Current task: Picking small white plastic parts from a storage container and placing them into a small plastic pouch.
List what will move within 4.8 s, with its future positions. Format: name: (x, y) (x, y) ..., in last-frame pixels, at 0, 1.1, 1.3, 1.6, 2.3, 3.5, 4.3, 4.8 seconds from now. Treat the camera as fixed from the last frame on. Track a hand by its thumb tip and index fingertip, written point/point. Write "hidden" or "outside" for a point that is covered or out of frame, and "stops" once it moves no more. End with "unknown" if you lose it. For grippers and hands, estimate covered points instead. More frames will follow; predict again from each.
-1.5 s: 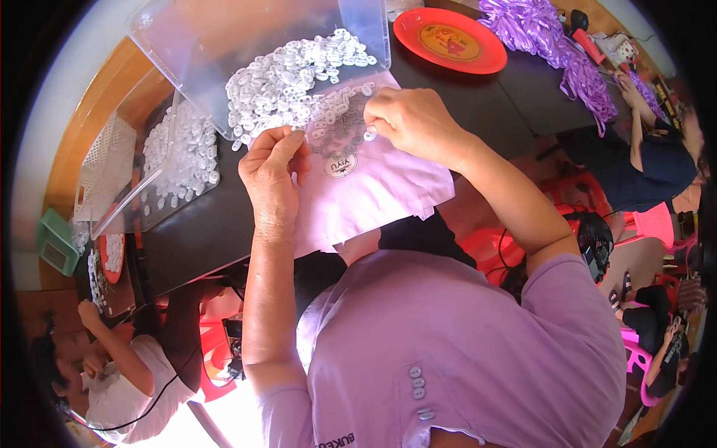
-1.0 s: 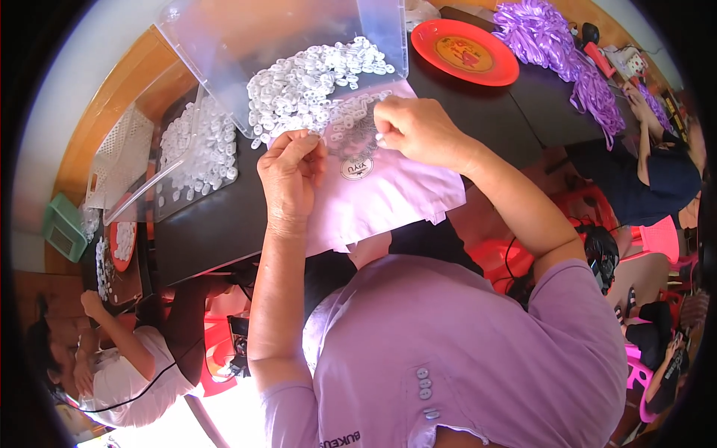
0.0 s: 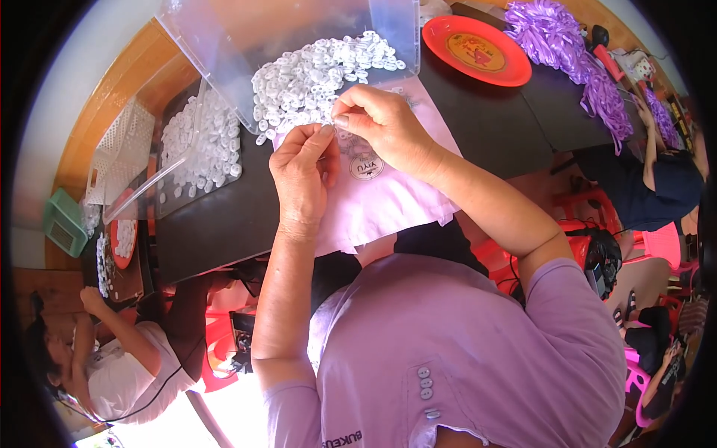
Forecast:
small white plastic part: (329, 124) (334, 130) (333, 130) (343, 138) (343, 140) (345, 148) (348, 148) hidden
small white plastic part: (336, 121) (338, 126) (335, 125) (344, 137) (343, 139) (345, 147) (348, 147) hidden
left hand: (323, 130)/(329, 133) (335, 136)/(326, 124) (336, 137)/(326, 123) (351, 148)/(336, 130) (357, 150)/(337, 131) (371, 155)/(341, 144) (370, 154)/(340, 142) (190, 111)/(176, 110)
right hand: (340, 119)/(342, 113) (343, 117)/(340, 124) (341, 122)/(341, 134) (345, 128)/(349, 141) (345, 125)/(347, 140) (348, 136)/(351, 151) (350, 127)/(355, 146) (360, 118)/(370, 133)

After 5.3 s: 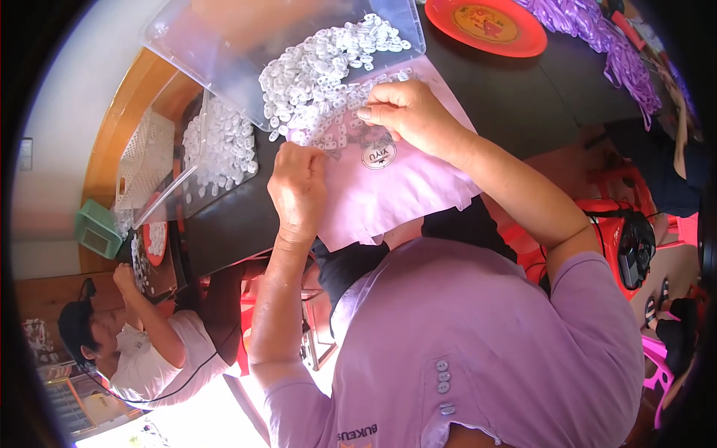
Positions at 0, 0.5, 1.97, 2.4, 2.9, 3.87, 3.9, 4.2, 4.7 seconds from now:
small white plastic part: hidden hidden (329, 102) (331, 108) (329, 111) stops
left hand: (321, 157)/(317, 156) (311, 116)/(322, 115) (324, 103)/(321, 106) (331, 111)/(330, 112) (322, 116)/(324, 115) (328, 115)/(331, 118) (329, 115)/(331, 118) (334, 118)/(337, 119) (327, 118)/(333, 118)
right hand: (360, 114)/(377, 123) (333, 113)/(328, 108) (335, 96)/(330, 101) (331, 99)/(331, 99) (341, 101)/(341, 98) (344, 109)/(343, 105) (345, 109)/(343, 104) (352, 107)/(345, 104) (340, 110)/(344, 108)

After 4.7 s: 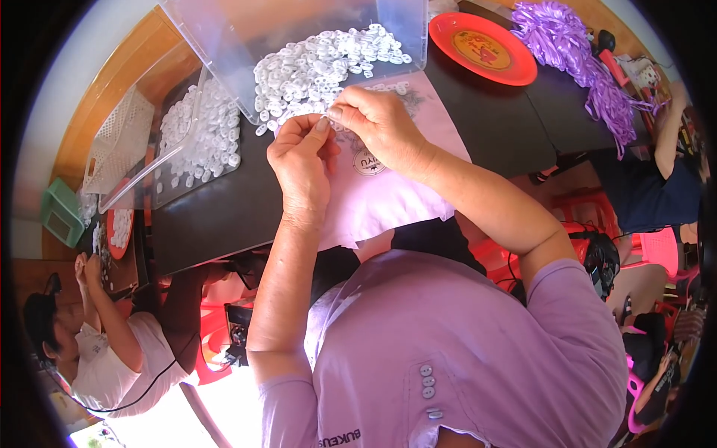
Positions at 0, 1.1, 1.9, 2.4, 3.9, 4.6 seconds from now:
small white plastic part: (326, 116) (323, 117) (325, 118) (323, 118) (327, 113) (339, 125)
small white plastic part: hidden hidden hidden (361, 81) (328, 109) (339, 123)
left hand: (321, 119)/(326, 121) (322, 120)/(326, 123) (322, 121)/(324, 124) (318, 120)/(321, 123) (325, 120)/(319, 112) (354, 133)/(336, 115)
right hand: (336, 113)/(340, 111) (361, 87)/(361, 85) (340, 73)/(338, 73) (370, 86)/(363, 78) (334, 109)/(332, 106) (341, 112)/(345, 127)

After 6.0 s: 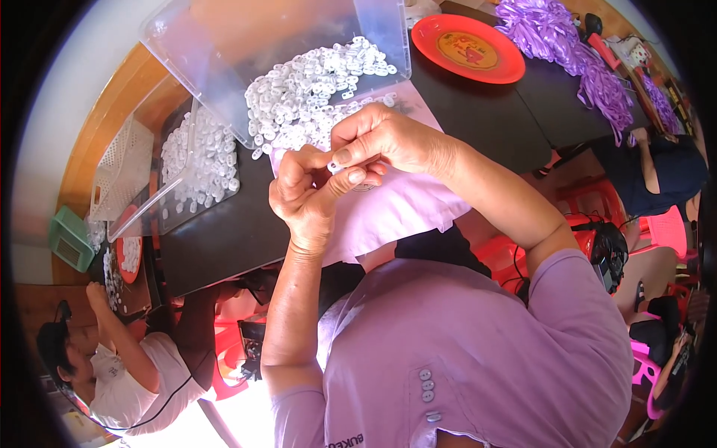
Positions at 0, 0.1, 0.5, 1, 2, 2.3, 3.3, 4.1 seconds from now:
small white plastic part: (334, 167) (330, 162) (321, 140) (326, 139) (326, 132) stops
small white plastic part: (334, 166) (330, 161) (322, 138) (327, 136) (327, 129) stops
left hand: (359, 171)/(330, 163) (356, 166)/(327, 157) (327, 145)/(325, 145) (323, 143)/(328, 148) (323, 138)/(327, 144) (325, 141)/(329, 146) (324, 142)/(331, 147) (333, 142)/(325, 136)
right hand: (337, 158)/(347, 169) (336, 153)/(344, 164) (329, 137)/(334, 144) (332, 129)/(335, 133) (332, 126)/(333, 133) (332, 128)/(335, 135) (332, 126)/(336, 134) (335, 119)/(340, 131)

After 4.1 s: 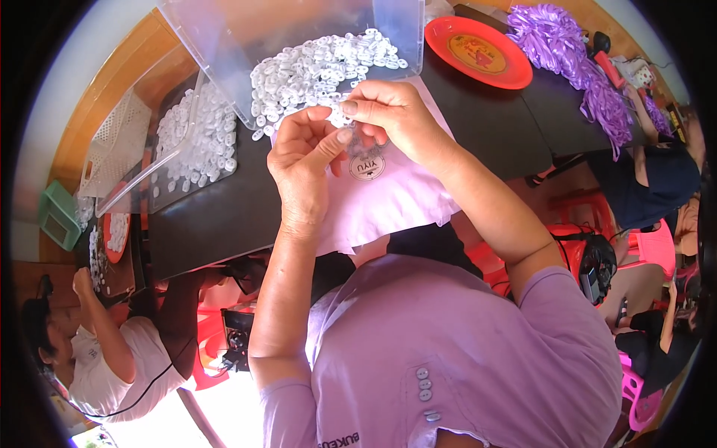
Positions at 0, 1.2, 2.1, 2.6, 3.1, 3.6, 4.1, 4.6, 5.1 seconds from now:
small white plastic part: (339, 118) (341, 135) (346, 133) (137, 101) hidden hidden hidden hidden hidden
small white plastic part: (339, 116) (341, 134) (346, 132) (137, 101) hidden hidden hidden hidden hidden
small white plastic part: hidden hidden hidden hidden hidden (308, 150) (335, 141) (331, 141) (314, 145)
left hand: (341, 127)/(333, 120) (361, 141)/(336, 129) (365, 140)/(340, 127) (156, 101)/(138, 103) (306, 168)/(303, 167) (302, 155)/(303, 158) (327, 143)/(332, 143) (326, 143)/(327, 142) (306, 145)/(311, 150)
right hand: (345, 104)/(348, 116) (342, 124)/(347, 138) (352, 119)/(354, 136) (355, 101)/(354, 114) (349, 109)/(353, 125) (341, 133)/(345, 131) (342, 134)/(339, 131) (340, 139)/(343, 142) (346, 143)/(338, 138)

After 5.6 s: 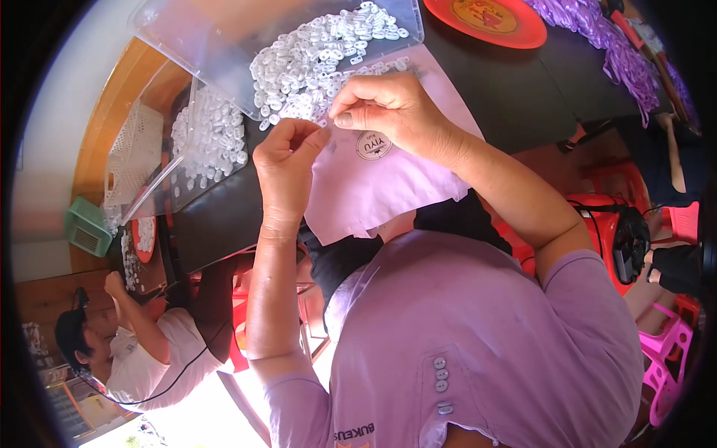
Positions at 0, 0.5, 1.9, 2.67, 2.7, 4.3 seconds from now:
left hand: (321, 130)/(321, 134) (319, 138)/(317, 133) (307, 108)/(310, 105) (311, 116)/(307, 107) (312, 116)/(307, 107) (321, 113)/(325, 115)
right hand: (342, 121)/(339, 118) (344, 118)/(344, 117) (325, 103)/(325, 100) (337, 105)/(334, 102) (337, 106)/(335, 102) (339, 98)/(336, 94)

